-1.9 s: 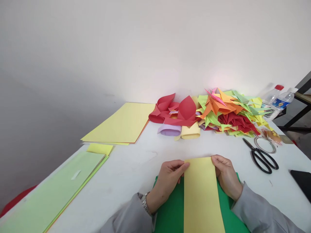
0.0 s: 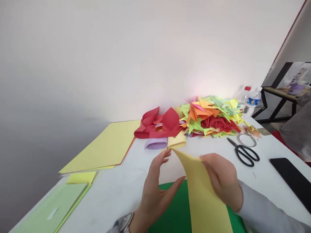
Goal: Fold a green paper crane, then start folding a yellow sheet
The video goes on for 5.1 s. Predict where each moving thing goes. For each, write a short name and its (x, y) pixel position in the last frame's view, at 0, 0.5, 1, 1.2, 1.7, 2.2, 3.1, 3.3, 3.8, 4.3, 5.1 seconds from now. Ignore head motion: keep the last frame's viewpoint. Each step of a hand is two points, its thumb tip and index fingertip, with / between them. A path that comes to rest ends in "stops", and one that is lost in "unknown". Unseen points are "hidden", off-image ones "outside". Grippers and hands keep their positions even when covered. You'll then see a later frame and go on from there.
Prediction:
folded yellow paper sheet: (204, 194) (188, 162) (199, 163) (194, 167) (193, 166) (197, 161) (200, 164) (200, 164) (203, 160) (195, 169) (193, 169)
left hand: (179, 174)/(167, 151) (152, 168)/(163, 171) (174, 174)/(179, 172) (189, 187)/(195, 182) (188, 186)/(192, 183) (175, 177)/(179, 176) (181, 184)/(178, 193) (180, 182)/(176, 193) (170, 175)/(170, 185) (160, 160)/(172, 162) (163, 164)/(168, 163)
right hand: (205, 164)/(196, 162) (209, 166)/(200, 158) (199, 177)/(194, 173) (197, 188)/(191, 182) (197, 186)/(190, 181) (201, 175)/(197, 173) (200, 182)/(194, 179) (200, 181)/(194, 179) (200, 176)/(196, 174) (204, 190)/(194, 185) (200, 193)/(192, 188)

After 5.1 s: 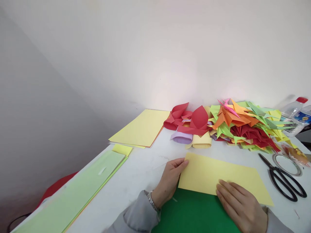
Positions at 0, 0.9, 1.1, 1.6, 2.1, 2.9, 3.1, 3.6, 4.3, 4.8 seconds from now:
folded yellow paper sheet: (221, 177) (221, 177) (221, 177) (221, 177) (220, 174) (218, 176) (213, 173) (203, 162) (214, 170) (212, 175)
left hand: (192, 161)/(194, 161) (191, 160)/(194, 162) (192, 161)/(193, 161) (187, 163)/(186, 152) (208, 207)/(213, 181) (209, 196)/(215, 191) (201, 187)/(210, 184) (188, 172)/(198, 168) (203, 182)/(209, 178) (214, 193)/(216, 189)
right hand: (227, 207)/(216, 196) (216, 203)/(212, 195) (216, 203)/(212, 192) (217, 203)/(213, 193) (216, 198)/(211, 186) (219, 199)/(212, 190) (225, 191)/(220, 185) (243, 176)/(237, 171) (228, 185)/(220, 178) (224, 196)/(215, 188)

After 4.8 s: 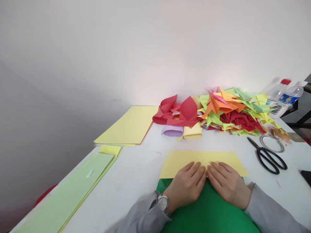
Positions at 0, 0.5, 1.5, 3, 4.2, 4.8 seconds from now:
folded yellow paper sheet: (203, 162) (207, 161) (211, 157) (215, 154) (205, 160) (202, 163)
left hand: (204, 178)/(207, 174) (202, 175)/(204, 171) (193, 165)/(196, 160) (180, 156)/(185, 151) (197, 174)/(202, 170) (204, 182)/(208, 178)
right hand: (213, 180)/(206, 174) (217, 175)/(209, 171) (219, 169)/(212, 165) (223, 165)/(215, 162) (218, 171)/(210, 168) (214, 180)/(206, 175)

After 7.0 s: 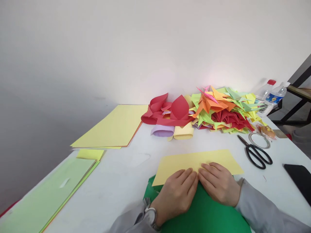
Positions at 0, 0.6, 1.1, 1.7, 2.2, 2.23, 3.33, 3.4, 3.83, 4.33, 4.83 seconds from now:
folded yellow paper sheet: (197, 164) (175, 155) (173, 153) (187, 164) (194, 161) (196, 160) (183, 148) (181, 148) (172, 156) (172, 178) (196, 187)
left hand: (195, 185)/(201, 180) (173, 168)/(181, 165) (169, 164)/(176, 162) (192, 183)/(197, 178) (187, 179)/(192, 176) (185, 177)/(191, 174) (141, 147)/(144, 146) (138, 147)/(140, 146) (121, 147)/(121, 148) unknown
right hand: (204, 181)/(197, 176) (217, 161)/(209, 157) (224, 154)/(216, 152) (205, 180)/(197, 176) (208, 176)/(201, 173) (209, 174)/(202, 171) (218, 164)/(211, 161) (217, 165)/(211, 162) (208, 186)/(227, 196) (193, 230)/(210, 228) (208, 170)/(202, 171)

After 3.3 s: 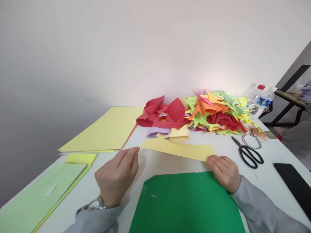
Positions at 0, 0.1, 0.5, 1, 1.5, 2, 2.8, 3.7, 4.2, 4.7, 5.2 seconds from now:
folded yellow paper sheet: (179, 150) (176, 149) (168, 157) (167, 180) (192, 187) (200, 184) (201, 187) (196, 190) (194, 190) stops
left hand: (137, 150)/(139, 149) (134, 150)/(136, 148) (115, 150)/(116, 151) unknown
right hand: (213, 164)/(206, 161) (212, 165)/(206, 163) (203, 186)/(221, 195) (188, 231)/(205, 228) (203, 170)/(197, 171) (204, 162)/(201, 163) (203, 164)/(199, 162) (205, 164)/(196, 160) (206, 162)/(196, 159) stops

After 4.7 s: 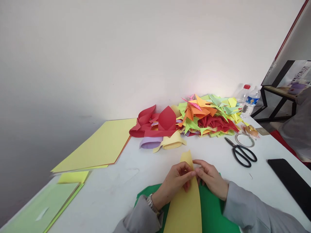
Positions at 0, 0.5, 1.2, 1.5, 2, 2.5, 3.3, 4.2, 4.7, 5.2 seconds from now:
left hand: (198, 170)/(191, 174) (199, 171)/(190, 174) (200, 174)/(190, 175) (198, 167)/(189, 175) (195, 164)/(190, 174) (197, 166)/(189, 174) stops

